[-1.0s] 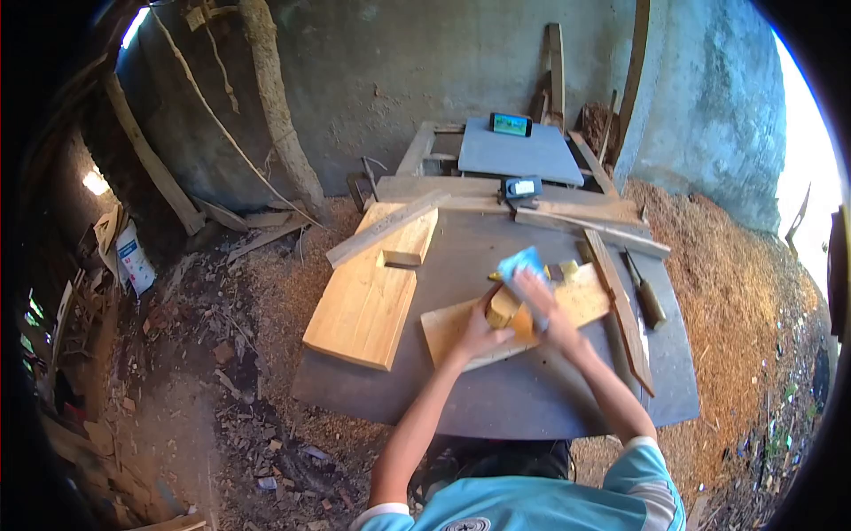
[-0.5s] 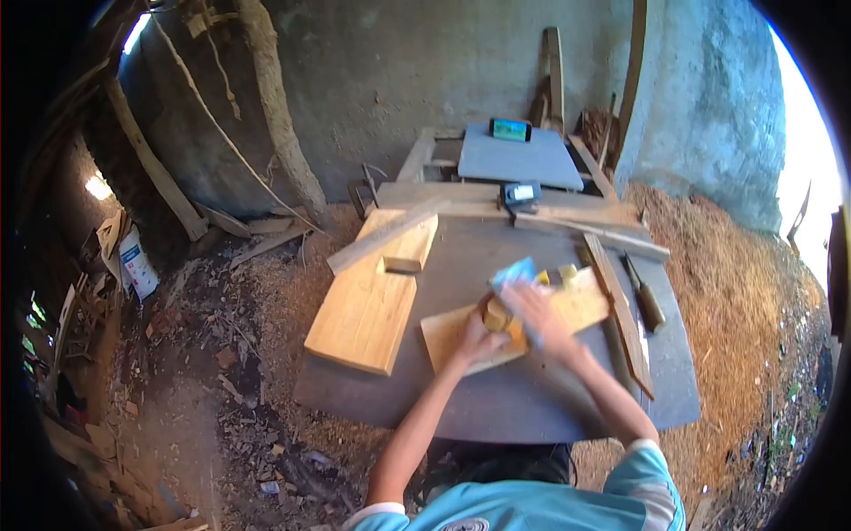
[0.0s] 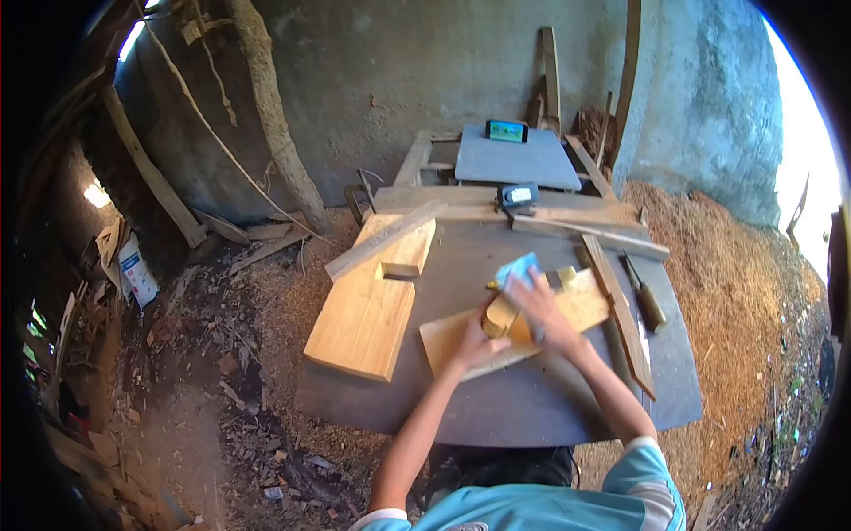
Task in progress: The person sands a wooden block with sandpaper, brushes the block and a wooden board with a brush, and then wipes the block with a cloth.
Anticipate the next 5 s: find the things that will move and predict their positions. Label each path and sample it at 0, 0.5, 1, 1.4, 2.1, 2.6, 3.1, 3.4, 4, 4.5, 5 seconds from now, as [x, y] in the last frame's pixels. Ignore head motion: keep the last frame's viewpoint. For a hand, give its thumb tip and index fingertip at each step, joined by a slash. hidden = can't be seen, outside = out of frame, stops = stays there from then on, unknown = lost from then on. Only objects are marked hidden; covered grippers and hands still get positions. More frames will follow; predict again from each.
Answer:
small wooden block: [500, 315] [498, 314] [511, 308] [513, 309] [504, 311] [506, 310] [507, 309] [506, 316] hidden hidden [486, 301]
blue sandpaper: [520, 279] [522, 276] [543, 276] [545, 273] [523, 279] [528, 282] [527, 277] [522, 283] [501, 316] [494, 331] [526, 277]
left hand: [507, 339]/[505, 299] [506, 338]/[502, 292] [512, 344]/[508, 287] [516, 345]/[504, 288] [512, 339]/[505, 301] [513, 342]/[504, 298] [514, 344]/[506, 301] [515, 339]/[508, 295] [515, 342]/[508, 301] [522, 341]/[513, 302] [496, 310]/[479, 287]
right hand: [530, 312]/[509, 279] [518, 328]/[499, 297] [530, 307]/[532, 269] [539, 301]/[535, 270] [534, 317]/[511, 287] [536, 313]/[512, 293] [530, 313]/[509, 294] [533, 320]/[512, 298] [529, 328]/[501, 304] [519, 339]/[494, 324] [529, 316]/[523, 307]

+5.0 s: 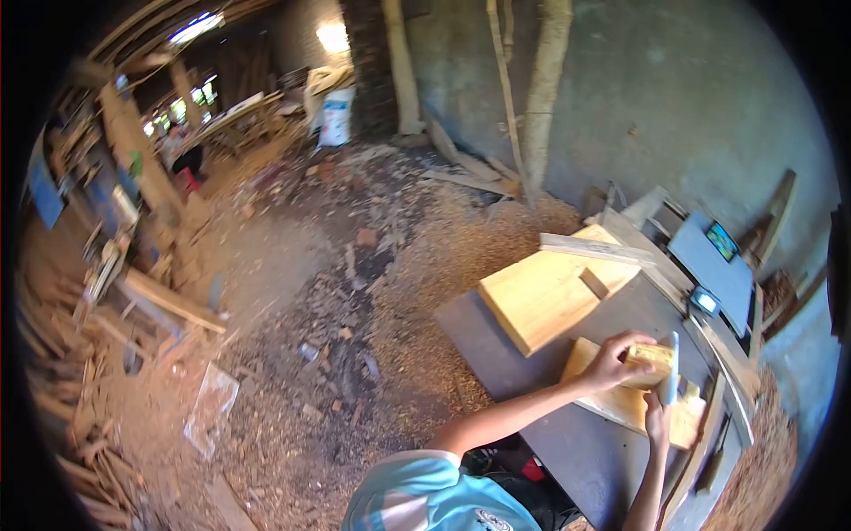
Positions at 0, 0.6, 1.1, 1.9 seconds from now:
small wooden block: [649, 358] [654, 367] [654, 377] [648, 375]
blue sandpaper: [672, 368] [666, 378] [657, 380] [665, 370]
left hand: [651, 370]/[652, 344] [659, 343]/[655, 346] [656, 350]/[654, 353] [652, 348]/[651, 349]
right hand: [650, 398]/[650, 388] [647, 397]/[646, 391] [644, 398]/[651, 373] [650, 395]/[661, 361]

